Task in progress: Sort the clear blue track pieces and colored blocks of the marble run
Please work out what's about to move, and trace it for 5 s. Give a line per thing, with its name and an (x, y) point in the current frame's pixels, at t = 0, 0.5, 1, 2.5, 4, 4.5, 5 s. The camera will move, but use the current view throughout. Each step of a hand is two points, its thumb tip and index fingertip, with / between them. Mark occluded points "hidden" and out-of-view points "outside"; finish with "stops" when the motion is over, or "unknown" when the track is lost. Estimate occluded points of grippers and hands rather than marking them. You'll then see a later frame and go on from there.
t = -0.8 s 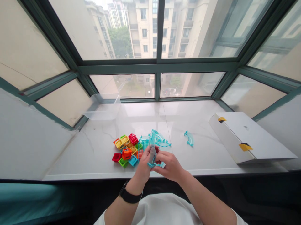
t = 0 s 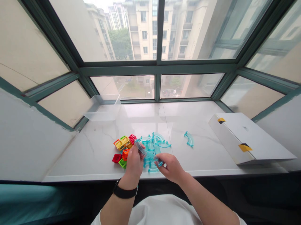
long wavy clear blue track piece: (148, 153) (158, 147) (153, 143) (199, 138) stops
left hand: (140, 141)/(143, 148) (155, 147)/(152, 139) (151, 143)/(148, 138) (154, 152)/(153, 149) (152, 154)/(152, 152) (151, 153)/(151, 152) (149, 154)/(149, 152)
right hand: (156, 162)/(155, 162) (164, 152)/(165, 163) (171, 152)/(169, 144) (200, 147)/(204, 145) (192, 145)/(191, 140) (189, 146)/(186, 142) (188, 145)/(186, 142)

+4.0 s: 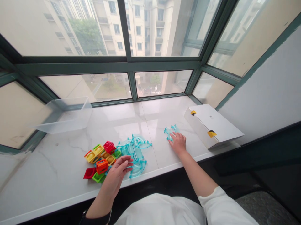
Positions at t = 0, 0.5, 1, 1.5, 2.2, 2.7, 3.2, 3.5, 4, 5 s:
curved clear blue track piece: hidden hidden hidden hidden (136, 154) (136, 154) (135, 155) (134, 156) (132, 158) (141, 159)
left hand: (129, 161)/(130, 157) (127, 160)/(128, 158) (126, 162)/(127, 158) (122, 160)/(123, 157) (108, 159)/(110, 163) (118, 163)/(116, 157) (120, 166)/(118, 159) (122, 165)/(120, 159) (132, 164)/(133, 160) (138, 167)/(137, 171)
right hand: (171, 140)/(170, 135) (169, 141)/(167, 139) (168, 141)/(166, 138) (166, 143)/(163, 138) (158, 152)/(154, 150) (150, 154)/(149, 154) (139, 163)/(140, 163) (138, 160)/(139, 161) (135, 163)/(136, 161) (146, 153)/(146, 151)

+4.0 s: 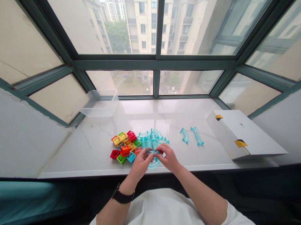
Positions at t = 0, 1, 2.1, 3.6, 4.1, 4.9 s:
curved clear blue track piece: (153, 149) (162, 151) (165, 155) (189, 134) (187, 131) (186, 132)
left hand: (153, 154)/(152, 151) (158, 158)/(156, 162) (161, 159)/(161, 158) (183, 145)/(183, 141) (184, 139)/(183, 136) (182, 139)/(184, 137)
right hand: (155, 153)/(156, 153) (166, 147)/(165, 146) (170, 144)/(170, 147) (193, 145)/(190, 143) (191, 140)/(187, 138) (190, 141)/(186, 138)

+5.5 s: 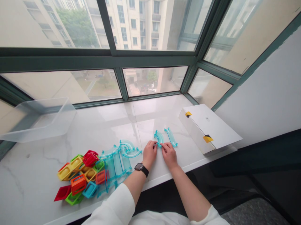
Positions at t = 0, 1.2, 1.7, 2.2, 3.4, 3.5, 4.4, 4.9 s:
curved clear blue track piece: (133, 154) (133, 154) (133, 154) (133, 154) (133, 154) (133, 154) (133, 161) (125, 166)
left hand: (156, 145)/(158, 144) (156, 145)/(158, 144) (155, 145)/(158, 144) (155, 145)/(158, 144) (88, 193)/(90, 186) (90, 196)/(92, 188) (104, 193)/(107, 185) (116, 185)/(118, 173)
right hand: (164, 147)/(160, 144) (164, 148)/(161, 142) (164, 148)/(161, 142) (164, 148)/(161, 142) (143, 163)/(140, 159) (139, 162)/(137, 156) (136, 160)/(139, 163) (129, 169)/(133, 171)

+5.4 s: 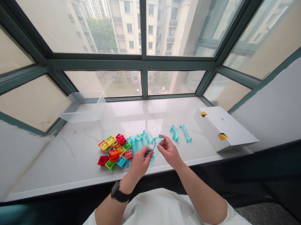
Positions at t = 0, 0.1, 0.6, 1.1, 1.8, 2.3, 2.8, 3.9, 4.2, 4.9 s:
curved clear blue track piece: (154, 146) (156, 147) (159, 152) (164, 146) (173, 138) (188, 130) (178, 129) stops
left hand: (153, 152)/(151, 154) (154, 153)/(153, 157) (158, 156)/(153, 160) (159, 155)/(162, 151) (170, 147)/(171, 145) (173, 141)/(171, 136) (172, 138)/(171, 132) (172, 137)/(173, 135) stops
right hand: (159, 146)/(160, 136) (161, 143)/(160, 139) (165, 141)/(161, 143) (168, 142)/(166, 133) (175, 151)/(173, 147) (189, 140)/(187, 139) (179, 137)/(177, 135) stops

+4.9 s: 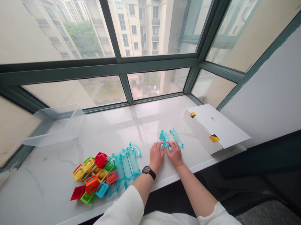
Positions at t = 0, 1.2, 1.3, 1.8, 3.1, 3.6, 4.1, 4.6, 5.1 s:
left hand: (163, 147)/(164, 143) (163, 147)/(164, 144) (163, 147)/(164, 144) (163, 147)/(163, 143) (162, 148)/(164, 145) (162, 149)/(163, 144) (160, 148)/(161, 143) (118, 179)/(120, 173) (111, 194)/(111, 195)
right hand: (168, 147)/(166, 143) (170, 147)/(169, 142) (170, 147)/(169, 142) (170, 147)/(169, 142) (170, 148)/(169, 142) (170, 148)/(171, 142) (164, 160)/(163, 160) (161, 161)/(160, 161) (152, 164)/(152, 164)

